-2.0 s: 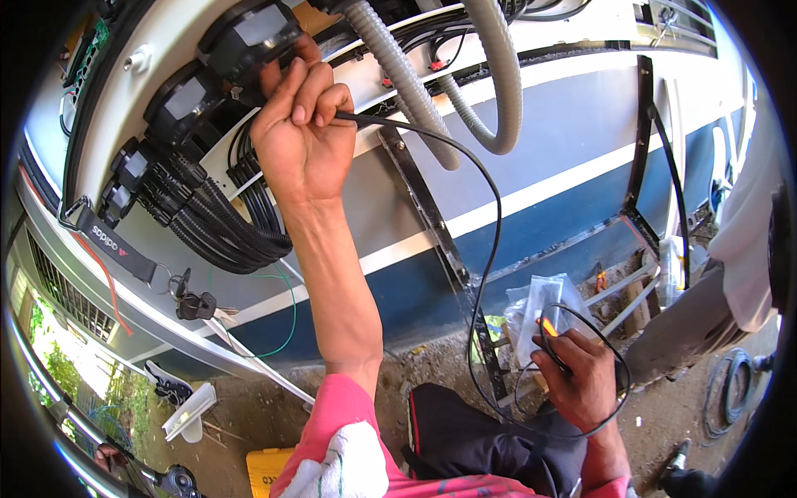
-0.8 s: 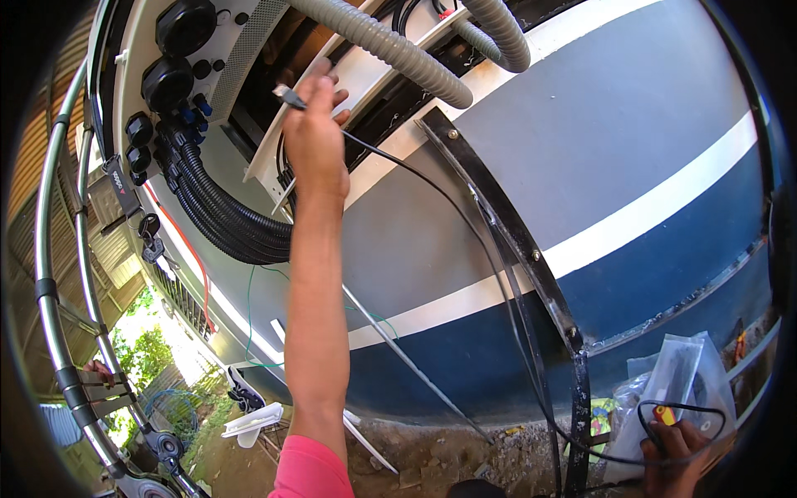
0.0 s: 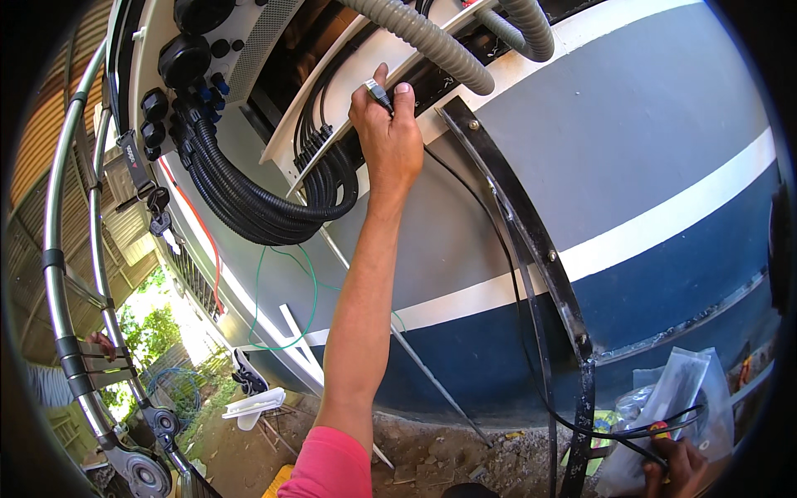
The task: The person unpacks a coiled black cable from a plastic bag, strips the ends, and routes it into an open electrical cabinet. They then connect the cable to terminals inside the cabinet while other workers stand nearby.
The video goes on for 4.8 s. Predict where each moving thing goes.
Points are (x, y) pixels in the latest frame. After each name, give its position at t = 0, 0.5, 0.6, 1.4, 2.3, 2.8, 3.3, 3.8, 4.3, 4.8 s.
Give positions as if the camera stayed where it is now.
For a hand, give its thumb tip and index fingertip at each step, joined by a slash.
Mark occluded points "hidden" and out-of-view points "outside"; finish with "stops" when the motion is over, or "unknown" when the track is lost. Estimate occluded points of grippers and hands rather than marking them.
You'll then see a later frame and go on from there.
black network cable: (516, 296) (509, 306) (509, 306) (502, 299) (507, 319) (533, 310) (541, 303) (541, 291) (498, 305) (503, 304)
left hand: (405, 88)/(384, 73) (406, 89)/(386, 73) (408, 89)/(386, 71) (413, 93)/(387, 72) (407, 96)/(387, 75) (393, 93)/(372, 80) (391, 95)/(372, 82) (393, 92)/(376, 77) stops
right hand: (658, 466)/(658, 445) (656, 464)/(658, 443) (657, 464)/(659, 443) (655, 461)/(657, 441) (647, 464)/(654, 440) (634, 485)/(634, 461) (629, 487)/(634, 458) (627, 488)/(633, 456) unknown

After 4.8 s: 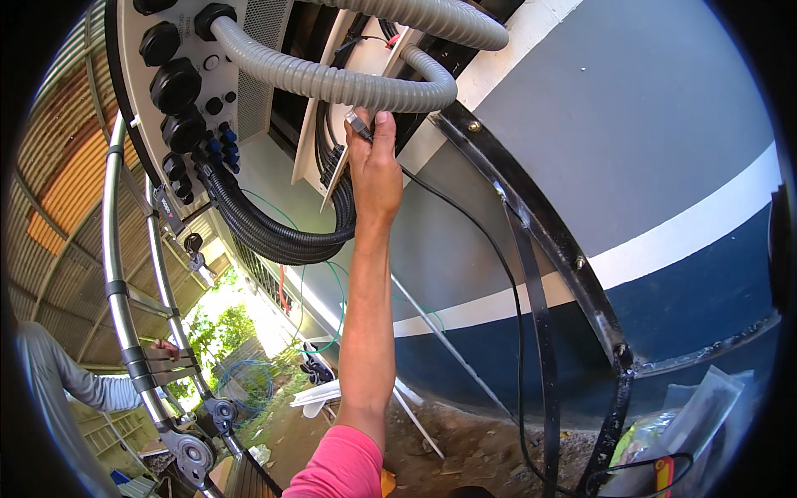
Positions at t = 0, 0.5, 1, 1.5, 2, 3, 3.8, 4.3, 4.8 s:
black network cable: (519, 317) (508, 329) (464, 298) (381, 422) (231, 336) (74, 365) hidden hidden hidden
left hand: (383, 109)/(375, 92) (388, 110)/(372, 91) (405, 122)/(392, 96) (341, 148)/(371, 143) (197, 110)/(203, 90) (222, 53)/(197, 53) (241, 41)/(193, 77) (271, 42)/(204, 94) (256, 40)/(200, 84)

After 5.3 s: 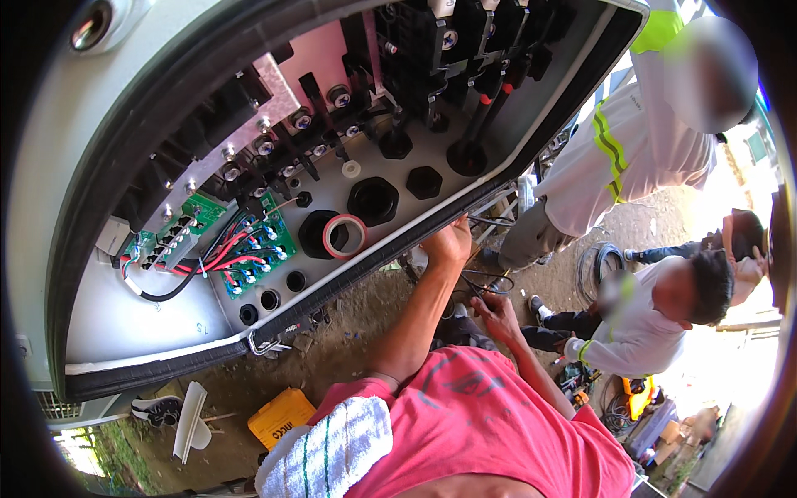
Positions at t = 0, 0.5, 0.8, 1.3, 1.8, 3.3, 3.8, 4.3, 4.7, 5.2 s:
black network cable: (479, 268) (476, 265) (476, 262) (481, 260) (473, 261) (450, 295) (439, 284) (441, 279) (433, 278) (412, 220)
black cable gland cap: hidden hidden hidden hidden hidden (405, 222) (429, 241) (440, 245) (421, 240) (393, 264)
left hand: (442, 199)/(443, 212) (426, 210)/(433, 223) (417, 211)/(428, 221) (419, 219)/(427, 225) (418, 210)/(430, 215) (392, 211)/(408, 217) (418, 225)/(436, 237) (436, 225)/(450, 238) (440, 233)/(435, 230) (419, 258)/(413, 261)
right hand: (474, 301)/(480, 314) (471, 303)/(481, 316) (476, 304)/(481, 318) (481, 302)/(484, 317) (477, 298)/(479, 311) (481, 320)/(496, 324) (449, 322)/(455, 320) (451, 303)/(447, 295) (419, 290)/(422, 280) (419, 232)/(409, 224)

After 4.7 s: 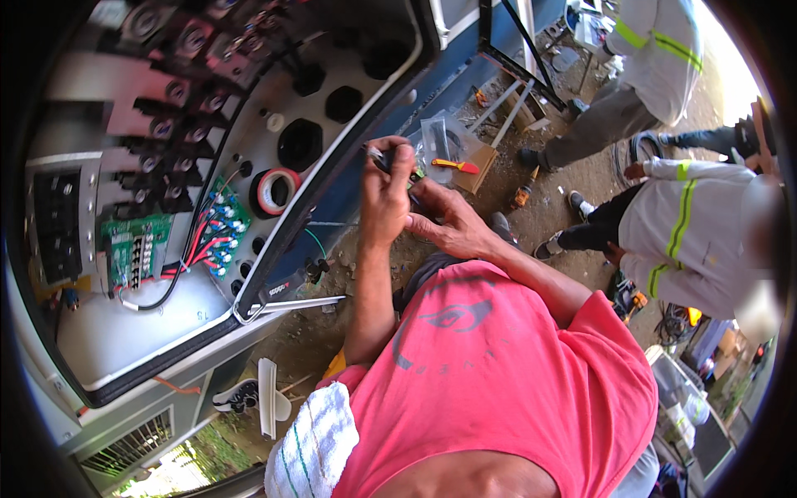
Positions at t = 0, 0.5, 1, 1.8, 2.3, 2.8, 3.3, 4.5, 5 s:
black network cable: (417, 199) (378, 145) (427, 195) (358, 177) (266, 249) (270, 226) (263, 187) (207, 196) (203, 215)
black cable gland cap: (391, 162) (359, 198) (298, 252) (265, 182) hidden hidden hidden (193, 260) (188, 264)
left hand: (407, 149)/(406, 147) (385, 184)/(384, 187) (355, 205)/(326, 186) (287, 149)/(270, 143) (174, 367)/(165, 321) (155, 269)/(186, 264) (160, 268)/(199, 242) (149, 268)/(159, 233) (150, 255)/(161, 249)
right hand: (403, 217)/(410, 204) (393, 154)/(385, 148) (367, 122)/(355, 122) (404, 136)/(399, 124) (291, 245)/(259, 234) (261, 287)/(249, 273) (244, 249)/(235, 246) (194, 270)/(172, 288) (191, 282)/(170, 294)

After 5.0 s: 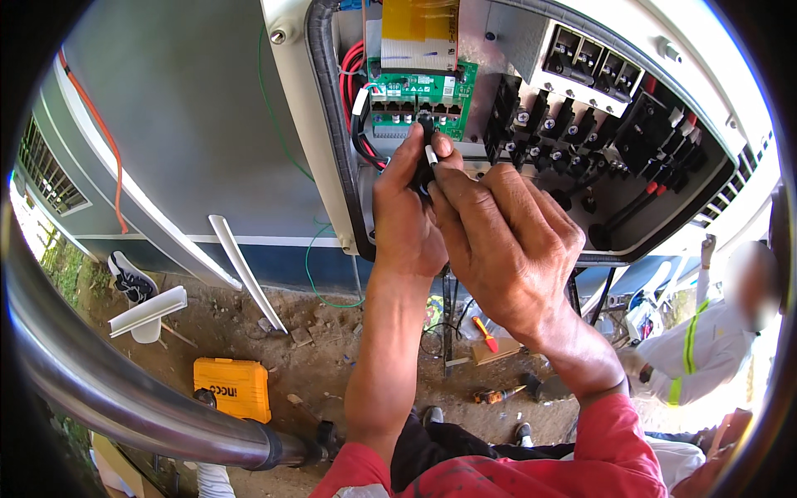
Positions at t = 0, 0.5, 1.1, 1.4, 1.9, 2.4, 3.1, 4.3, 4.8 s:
black network cable: (437, 172) (422, 183) (417, 186) (412, 190) (415, 203) (505, 278) (504, 297) (491, 308) (490, 342)
black cable gland cap: (423, 178) (412, 181) (409, 177) (407, 177) (412, 179) (471, 239) (458, 328) (507, 267) (504, 255)
left hand: (407, 125)/(435, 142) (402, 132)/(431, 156) (400, 131)/(426, 153) (395, 132)/(421, 153) (384, 128)/(433, 134) (508, 218)/(499, 229) (492, 321)/(475, 312) (527, 266)/(523, 261) (523, 251)/(517, 255)
right hand: (450, 194)/(453, 174) (441, 204)/(442, 177) (448, 201)/(442, 164) (460, 220)/(441, 174) (478, 234)/(482, 190) (538, 309)/(543, 300) (507, 269)/(498, 275) (467, 337)/(468, 334) (473, 431)/(476, 429)

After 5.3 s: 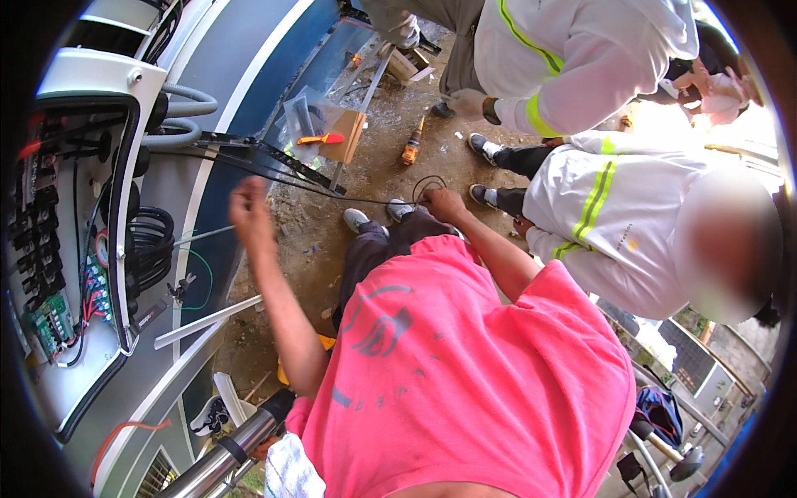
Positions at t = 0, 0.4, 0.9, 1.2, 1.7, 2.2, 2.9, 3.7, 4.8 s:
black network cable: (268, 178) (266, 194) (271, 186) (270, 185) (332, 183) (290, 163) (295, 189) (258, 185) (286, 164)
left hand: (258, 180)/(259, 185) (378, 224)/(374, 228) (357, 257)/(360, 253) (361, 256)/(364, 253) (366, 251)/(369, 249) (275, 237)/(270, 235) (246, 181)/(235, 182) (162, 155)/(156, 157) (173, 156)/(167, 159)
right hand: (423, 203)/(428, 201) (406, 218)/(409, 209) (407, 204)/(411, 203) (401, 208)/(407, 205) (405, 208)/(413, 204) (401, 207)/(410, 202) (401, 211)/(408, 206) (382, 202)/(390, 199) (326, 200)/(324, 204)

